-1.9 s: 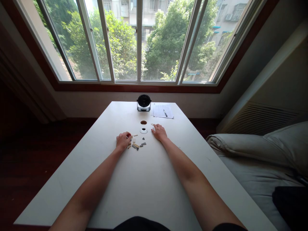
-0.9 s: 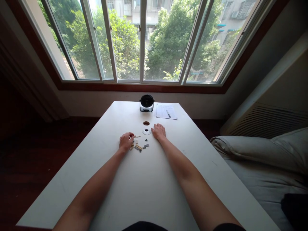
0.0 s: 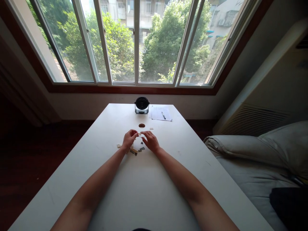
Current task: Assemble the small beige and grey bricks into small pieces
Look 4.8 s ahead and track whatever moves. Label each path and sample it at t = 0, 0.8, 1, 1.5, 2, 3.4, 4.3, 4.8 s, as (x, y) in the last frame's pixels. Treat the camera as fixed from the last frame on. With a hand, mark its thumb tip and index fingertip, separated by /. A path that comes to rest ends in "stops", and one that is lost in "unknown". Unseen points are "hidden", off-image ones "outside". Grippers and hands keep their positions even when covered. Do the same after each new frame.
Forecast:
right hand: (143, 138)/(140, 134) (142, 137)/(142, 138) (141, 137)/(141, 141) (142, 137)/(141, 142) (142, 137)/(142, 139) stops

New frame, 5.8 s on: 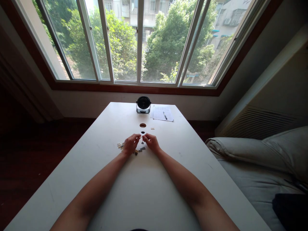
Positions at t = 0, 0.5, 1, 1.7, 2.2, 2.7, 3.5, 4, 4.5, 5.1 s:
small beige brick piece: (141, 135) (145, 133) (155, 133) (153, 131) hidden hidden hidden (152, 130) stops
left hand: (140, 138)/(141, 137) (139, 139)/(141, 134) (141, 142)/(143, 142) (141, 142)/(143, 142) (141, 142)/(142, 142) (130, 134)/(132, 134) (135, 139)/(134, 139) (136, 139)/(134, 140) (138, 138)/(137, 140) (139, 138)/(140, 140)
right hand: (143, 136)/(143, 140) (147, 133)/(147, 135) (158, 132)/(158, 133) (153, 135)/(153, 132) (151, 136)/(152, 131) (151, 135)/(150, 132) (149, 137)/(149, 133) (150, 135)/(148, 135) (147, 137)/(144, 136) (143, 139)/(142, 139)

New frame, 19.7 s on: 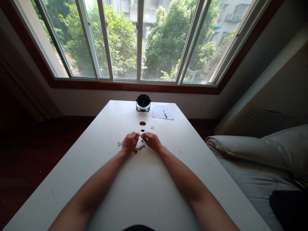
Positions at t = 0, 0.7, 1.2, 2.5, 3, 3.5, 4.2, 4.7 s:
small beige brick piece: (141, 135) (141, 134) (141, 135) (140, 135) (140, 135) (152, 127) stops
right hand: (143, 137)/(143, 138) (143, 137)/(144, 138) (143, 137)/(144, 139) (143, 137)/(143, 135) (143, 137)/(143, 136) (153, 128)/(153, 129) stops

